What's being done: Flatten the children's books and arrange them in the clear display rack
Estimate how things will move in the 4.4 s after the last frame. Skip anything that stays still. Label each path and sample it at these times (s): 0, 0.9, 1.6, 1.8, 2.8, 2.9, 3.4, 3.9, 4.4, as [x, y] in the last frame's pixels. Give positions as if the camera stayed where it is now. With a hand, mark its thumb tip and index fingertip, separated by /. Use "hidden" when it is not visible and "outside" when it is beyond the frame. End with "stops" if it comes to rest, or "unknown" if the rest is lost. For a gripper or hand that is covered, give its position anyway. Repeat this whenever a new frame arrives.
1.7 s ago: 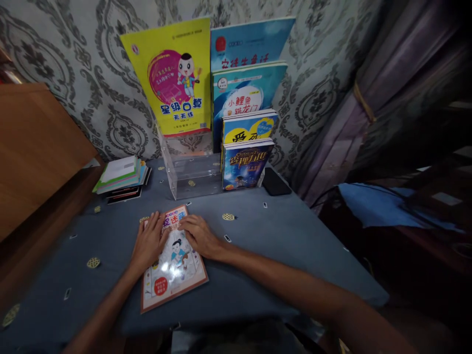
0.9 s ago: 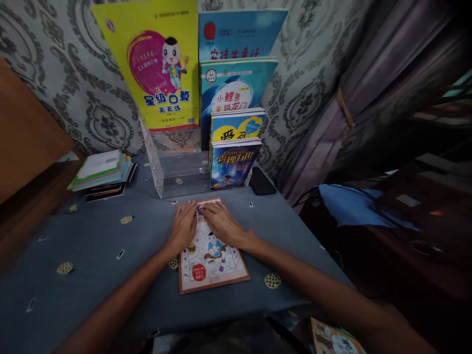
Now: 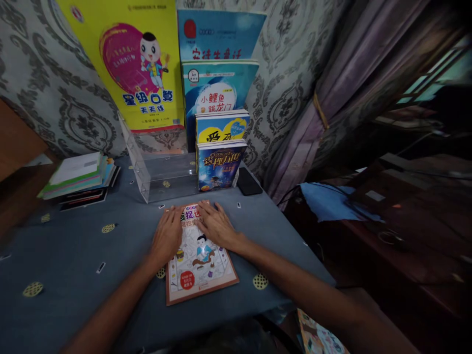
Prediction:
left hand: [177, 224]/[185, 209] [180, 222]/[183, 210] [182, 221]/[186, 211] [183, 222]/[187, 211] [199, 218]/[205, 208] [201, 217]/[207, 208] [205, 217]/[212, 207] [205, 217]/[212, 208] [205, 219]/[214, 213]
right hand: [196, 221]/[194, 208] [207, 211]/[200, 205] [210, 208]/[200, 203] [210, 208]/[200, 204] [213, 196]/[204, 192] stops

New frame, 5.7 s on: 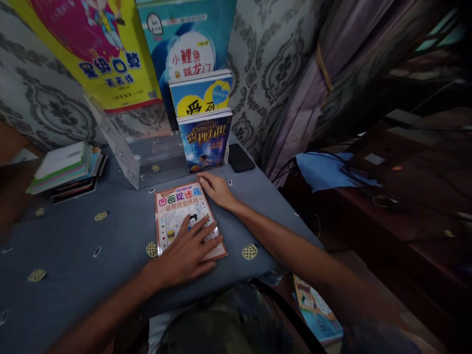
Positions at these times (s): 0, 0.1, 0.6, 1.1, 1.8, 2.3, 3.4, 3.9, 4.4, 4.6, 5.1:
orange-bordered children's picture book: [187, 222] [188, 220] [185, 209] [183, 207] [184, 210] [183, 209] [172, 215] [177, 218] [179, 219] [180, 218] [182, 216]
left hand: [215, 263]/[223, 239] [213, 258]/[222, 237] [210, 240]/[218, 223] [209, 238]/[217, 226] [202, 252]/[214, 238] [169, 269]/[183, 251] [168, 271]/[172, 255] [170, 272]/[173, 255] [166, 269]/[171, 254] stops
right hand: [200, 179]/[193, 176] [200, 178]/[193, 176] [200, 180]/[192, 177] [199, 185]/[191, 182] [197, 189]/[191, 186] [195, 194]/[190, 191] [173, 249]/[143, 253] [163, 216]/[147, 214] [158, 198]/[150, 195] [159, 198]/[151, 195] [183, 192]/[177, 185]

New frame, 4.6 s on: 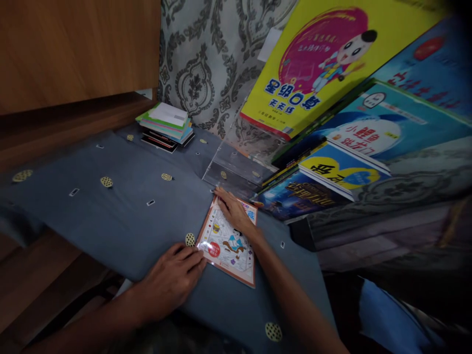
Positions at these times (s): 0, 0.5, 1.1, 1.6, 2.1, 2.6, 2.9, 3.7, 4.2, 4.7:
left hand: [199, 272]/[208, 264] [200, 272]/[208, 264] [233, 222]/[234, 223] [247, 215]/[253, 210] [249, 217]/[253, 209] [250, 219]/[254, 210] [249, 218]/[255, 213] [250, 220]/[257, 218] [246, 228]/[255, 228] [245, 231]/[256, 237]
right hand: [219, 201]/[211, 191] [239, 213]/[234, 201] [249, 218]/[247, 206] [251, 217]/[250, 204] [249, 220]/[250, 206] [247, 224]/[250, 209] [244, 230]/[248, 215] [240, 244]/[245, 227] [244, 244]/[246, 231] [247, 273]/[241, 258]

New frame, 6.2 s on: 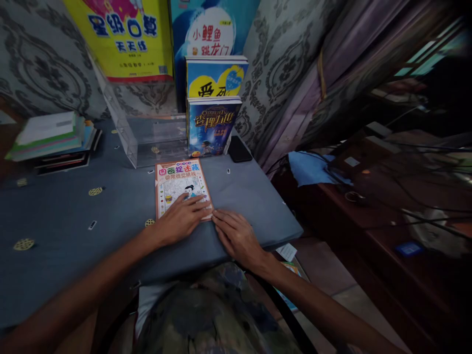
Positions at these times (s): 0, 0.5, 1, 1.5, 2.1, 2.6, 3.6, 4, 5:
orange-bordered children's picture book: [183, 192] [182, 191] [182, 193] [182, 192] [181, 177] [185, 205] stops
left hand: [200, 217]/[212, 213] [184, 233]/[201, 221] [156, 232]/[160, 214] [156, 196]/[151, 187] [156, 191]/[163, 180] [150, 195]/[164, 190] [158, 183]/[165, 175] [157, 184]/[165, 175] [195, 175]/[201, 169]
right hand: [217, 227]/[207, 219] [218, 229]/[206, 220] [217, 223]/[206, 217] [208, 214]/[201, 206] [207, 188]/[202, 180] [207, 187]/[194, 183] [162, 186]/[157, 176] [179, 183]/[175, 173] [202, 186]/[193, 177]

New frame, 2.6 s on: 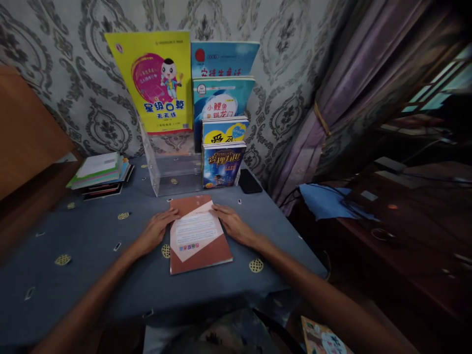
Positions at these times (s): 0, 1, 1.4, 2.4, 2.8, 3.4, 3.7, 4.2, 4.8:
left hand: [168, 222]/[180, 218] [175, 211]/[181, 204] [174, 212]/[181, 204] [208, 205]/[213, 199] [209, 206]/[214, 200] [213, 217]/[216, 209] [215, 229]/[219, 218] [217, 247]/[222, 235] [214, 282]/[224, 262]
right hand: [219, 217]/[207, 212] [178, 214]/[175, 204] [193, 212]/[190, 202] [214, 216]/[206, 206] [215, 218]/[207, 207] [219, 229]/[211, 217] [226, 242]/[215, 228] [229, 252]/[218, 240] [233, 274]/[220, 264]

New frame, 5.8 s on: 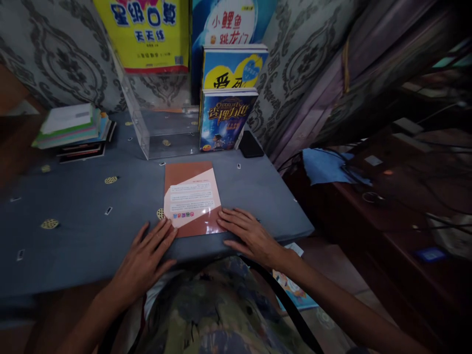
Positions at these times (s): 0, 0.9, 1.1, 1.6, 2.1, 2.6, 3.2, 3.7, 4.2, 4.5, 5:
orange-bordered children's picture book: [192, 199] [196, 215] [193, 201] [184, 152] [189, 154] [183, 157] [139, 63] outside [132, 21] outside [133, 16]
left hand: [174, 254]/[179, 228] [171, 258]/[187, 241] [159, 224]/[164, 202] [161, 157]/[162, 151] [165, 158]/[169, 157] [157, 159]/[163, 157] [97, 74]/[111, 79] outside [90, 29]/[103, 31] [90, 18]/[106, 29] [100, 33]/[114, 45]
right hand: [225, 241]/[214, 220] [234, 230]/[222, 221] [233, 205]/[224, 193] [208, 155]/[204, 156] [207, 159]/[205, 154] [201, 165]/[199, 161] [175, 86]/[172, 89] outside/[161, 4] [168, 35]/[166, 35] [171, 23]/[173, 33] [173, 18]/outside

